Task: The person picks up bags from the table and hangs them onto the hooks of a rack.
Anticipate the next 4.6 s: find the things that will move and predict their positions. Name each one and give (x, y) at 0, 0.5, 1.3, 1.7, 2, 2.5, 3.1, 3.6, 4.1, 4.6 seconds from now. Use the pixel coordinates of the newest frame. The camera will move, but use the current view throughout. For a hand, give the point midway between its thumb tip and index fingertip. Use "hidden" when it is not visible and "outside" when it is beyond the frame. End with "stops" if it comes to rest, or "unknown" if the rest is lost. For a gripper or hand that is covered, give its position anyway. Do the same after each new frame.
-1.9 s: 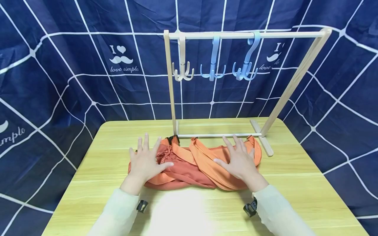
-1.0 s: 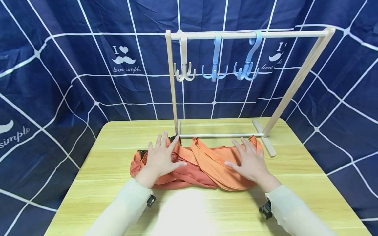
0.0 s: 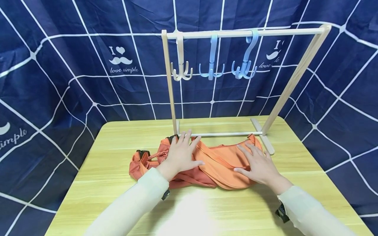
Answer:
orange crescent shoulder bag: (227, 166) (227, 166) (227, 166) (227, 166) (227, 166) (234, 167) (233, 168) (237, 169) (243, 174) (250, 177)
left hand: (208, 149) (218, 151) (230, 156) (234, 157) (236, 160) (239, 165) (243, 162) (245, 155) (245, 142) (247, 132)
right hand: (243, 158) (244, 161) (244, 166) (245, 166) (246, 167) (247, 168) (252, 164) (257, 157) (261, 144) (266, 133)

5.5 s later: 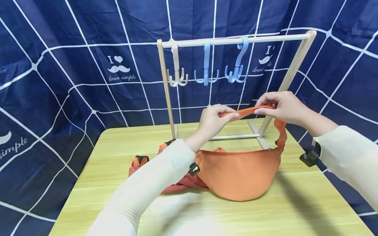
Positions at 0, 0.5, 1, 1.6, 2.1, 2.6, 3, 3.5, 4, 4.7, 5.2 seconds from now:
orange crescent shoulder bag: (239, 170) (239, 161) (240, 151) (241, 139) (242, 136) (241, 136) (241, 136) (241, 137) (241, 137) (238, 140) (237, 146)
left hand: (244, 114) (247, 102) (247, 91) (246, 77) (245, 72) (245, 72) (242, 76) (241, 80) (240, 83) (238, 90) (237, 97)
right hand: (263, 111) (265, 96) (265, 84) (262, 70) (260, 65) (258, 62) (257, 63) (259, 67) (259, 73) (262, 80) (263, 86)

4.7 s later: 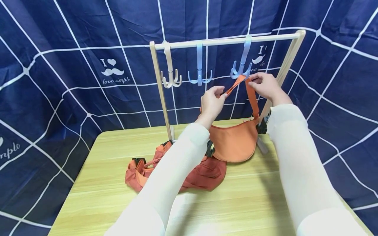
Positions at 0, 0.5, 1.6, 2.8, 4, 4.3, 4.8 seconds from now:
orange crescent shoulder bag: (233, 139) (231, 146) (226, 144) stops
rust-red waist bag with orange strap: (200, 174) (200, 174) (200, 174) (200, 174) (200, 174) (200, 174) (181, 173)
left hand: (232, 90) (231, 97) (216, 119) (187, 142) (183, 154) (182, 156) (181, 158)
right hand: (255, 80) (256, 85) (247, 107) (213, 135) (190, 152) (190, 152) (189, 156)

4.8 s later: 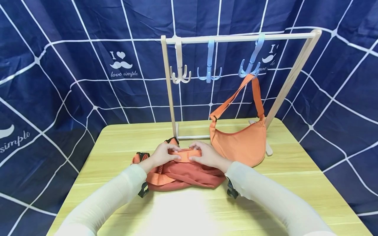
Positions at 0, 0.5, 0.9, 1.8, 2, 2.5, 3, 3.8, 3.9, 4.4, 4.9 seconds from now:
rust-red waist bag with orange strap: (190, 170) (190, 170) (190, 170) (189, 167) (188, 166) (184, 163) (181, 162) (174, 163) (173, 162) (167, 154) (175, 151)
left hand: (186, 155) (184, 158) (184, 156) (180, 143) (179, 139) (174, 127) (169, 116) (161, 101) (160, 100) (158, 90) (172, 83)
right hand: (194, 153) (197, 159) (198, 158) (195, 145) (193, 142) (189, 131) (183, 120) (177, 105) (177, 103) (175, 93) (188, 83)

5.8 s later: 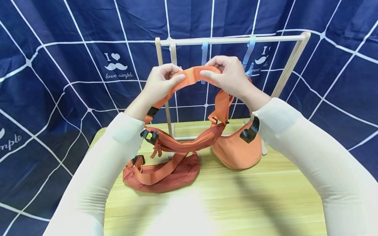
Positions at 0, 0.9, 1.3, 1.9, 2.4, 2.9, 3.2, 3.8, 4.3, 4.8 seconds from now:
rust-red waist bag with orange strap: (186, 144) (198, 142) (200, 140) (200, 141) (201, 143) (202, 146) (203, 147) (202, 151) (200, 152) (193, 153)
left hand: (189, 75) (205, 70) (204, 67) (200, 65) (201, 71) (208, 78) (211, 79) (209, 81) (208, 84) (200, 88)
right hand: (208, 70) (222, 63) (221, 60) (217, 60) (217, 65) (223, 71) (225, 73) (231, 76) (228, 78) (221, 82)

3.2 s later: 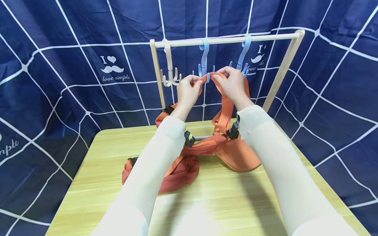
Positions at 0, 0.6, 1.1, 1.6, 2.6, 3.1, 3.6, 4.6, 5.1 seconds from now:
rust-red waist bag with orange strap: (200, 147) (199, 151) (197, 152) (190, 153) stops
left hand: (207, 79) (205, 81) (204, 84) (196, 89) (170, 101) (158, 110) (151, 123) (147, 155) (147, 165)
right hand: (221, 73) (227, 76) (224, 78) (217, 82) (206, 79) (190, 88) (171, 109) (160, 146) (161, 156)

